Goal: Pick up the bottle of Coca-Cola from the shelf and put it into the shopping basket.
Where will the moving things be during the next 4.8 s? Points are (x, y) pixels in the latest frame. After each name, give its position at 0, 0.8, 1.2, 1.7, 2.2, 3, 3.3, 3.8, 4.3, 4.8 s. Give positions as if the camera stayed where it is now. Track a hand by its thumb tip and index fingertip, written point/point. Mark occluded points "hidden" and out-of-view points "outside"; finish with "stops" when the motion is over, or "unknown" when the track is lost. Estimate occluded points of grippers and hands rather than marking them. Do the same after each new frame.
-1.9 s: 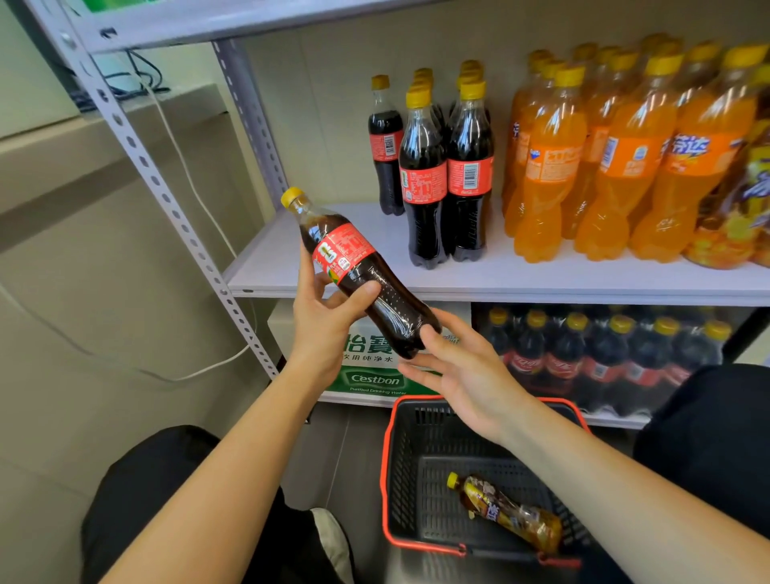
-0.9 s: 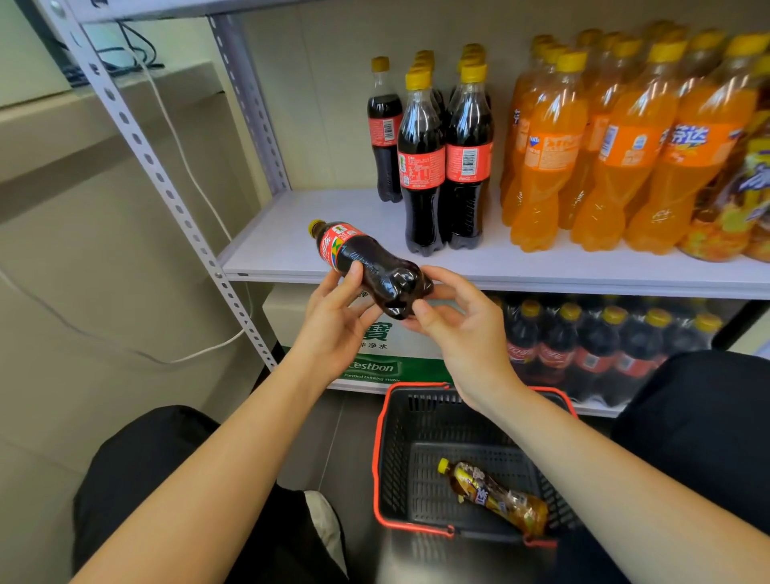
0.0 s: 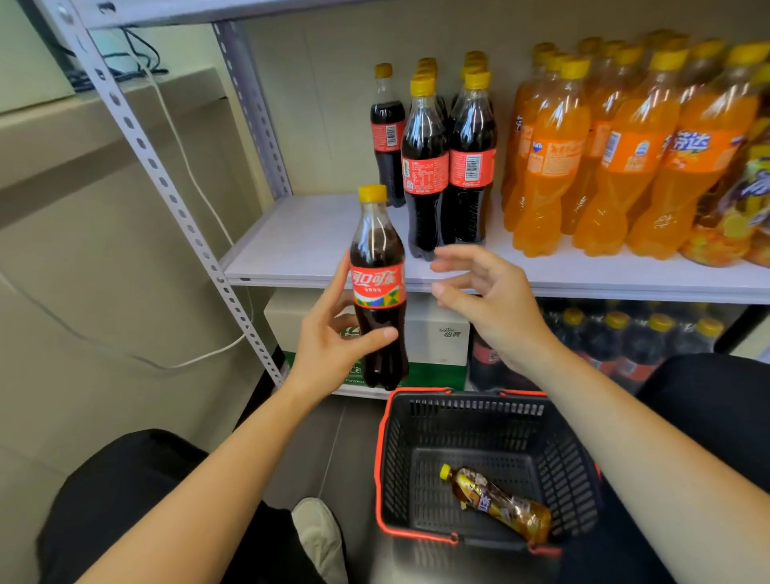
Coca-Cola bottle with yellow cap: (379, 293) (409, 331) (415, 333) (379, 267) (355, 179) (380, 155) (381, 156) (383, 154) stops
left hand: (394, 330)/(350, 255) (406, 376)/(397, 302) (415, 380)/(402, 303) (396, 308)/(370, 251) (372, 212)/(344, 171) (376, 210)/(360, 180) (385, 214)/(371, 193) (385, 197)/(370, 173) (383, 173)/(367, 148) (383, 166)/(358, 136)
right hand: (434, 286)/(436, 253) (459, 278)/(458, 266) (468, 273)/(468, 248) (434, 293)/(423, 266) (437, 247)/(478, 204) (436, 237)/(481, 181) (452, 234)/(478, 194) (450, 207)/(481, 160) (424, 96)/(434, 52) (399, 89)/(426, 82)

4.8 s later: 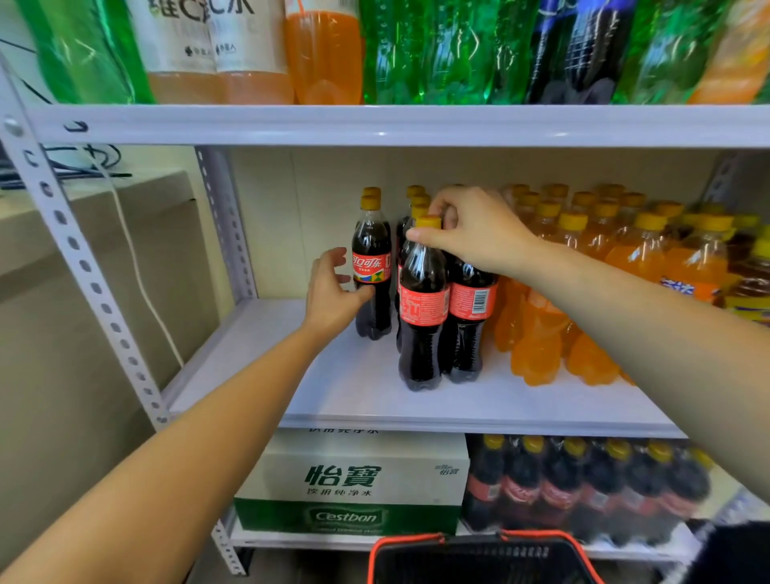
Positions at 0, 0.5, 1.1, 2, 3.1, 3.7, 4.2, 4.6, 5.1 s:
Coca-Cola bottle with yellow cap: (470, 300) (470, 300) (470, 300) (499, 308) (511, 305) stops
orange Fanta bottle: (549, 303) (549, 303) (549, 303) (549, 303) (549, 303) (545, 299) (537, 299) (541, 300) (565, 301)
left hand: (373, 285)/(346, 252) (440, 342)/(400, 308) (432, 355)/(405, 318) (473, 362)/(449, 342) (523, 317)/(518, 310) (574, 221)/(577, 208) (571, 221)/(561, 210) (581, 236)/(571, 209) (623, 234)/(617, 202)
right hand: (408, 225)/(432, 219) (408, 229)/(412, 210) (429, 239)/(424, 213) (495, 234)/(480, 212) (564, 349)/(582, 332) (531, 357)/(545, 333) (529, 352)/(540, 325) (521, 347)/(549, 329) (596, 350)/(614, 338)

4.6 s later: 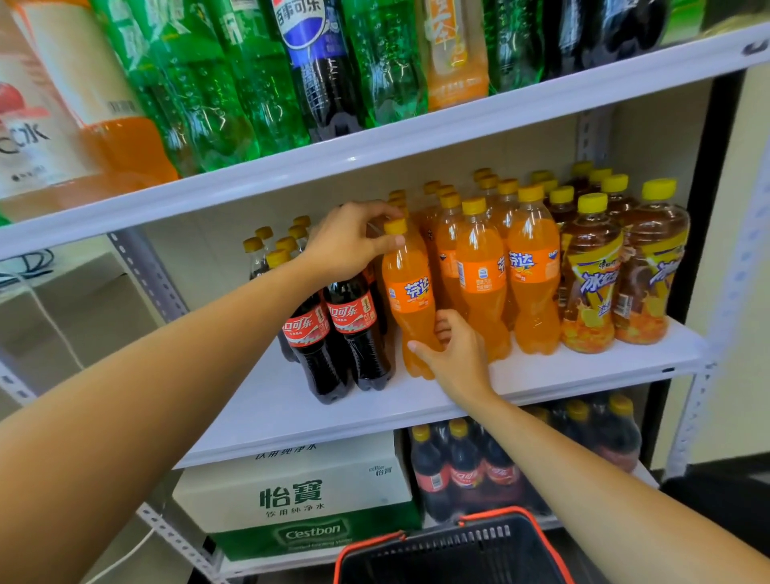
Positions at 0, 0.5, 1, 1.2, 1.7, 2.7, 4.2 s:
left hand: (407, 237)/(402, 213) (441, 226)/(439, 197) (491, 210)/(480, 196) (474, 212)/(471, 199) (516, 200)/(513, 169) (541, 196)/(523, 178) (684, 196)/(663, 183)
right hand: (406, 343)/(427, 322) (469, 332)/(484, 317) (482, 330)/(504, 305) (475, 336)/(500, 302) (523, 324)/(543, 304) (534, 331)/(547, 301) (607, 334)/(638, 296)

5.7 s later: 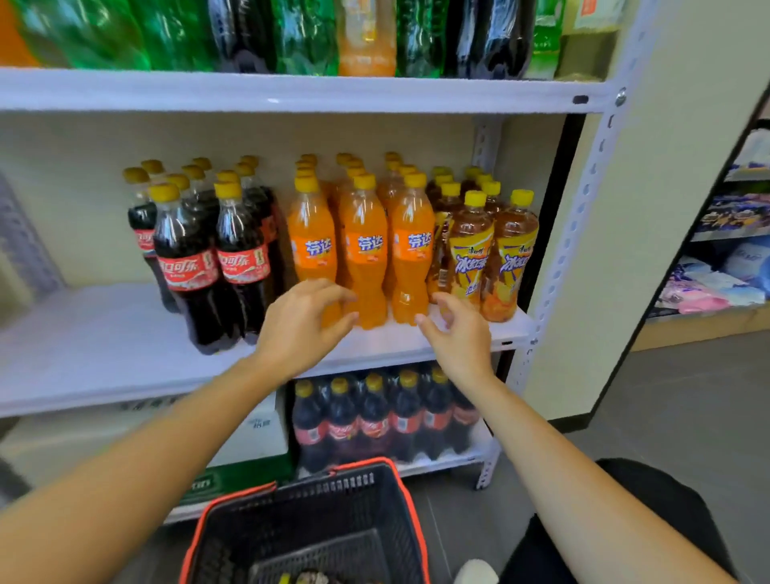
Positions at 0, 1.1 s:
left hand: (355, 314)/(353, 299) (221, 321)/(173, 305)
right hand: (416, 314)/(430, 294) (344, 341)/(359, 298)

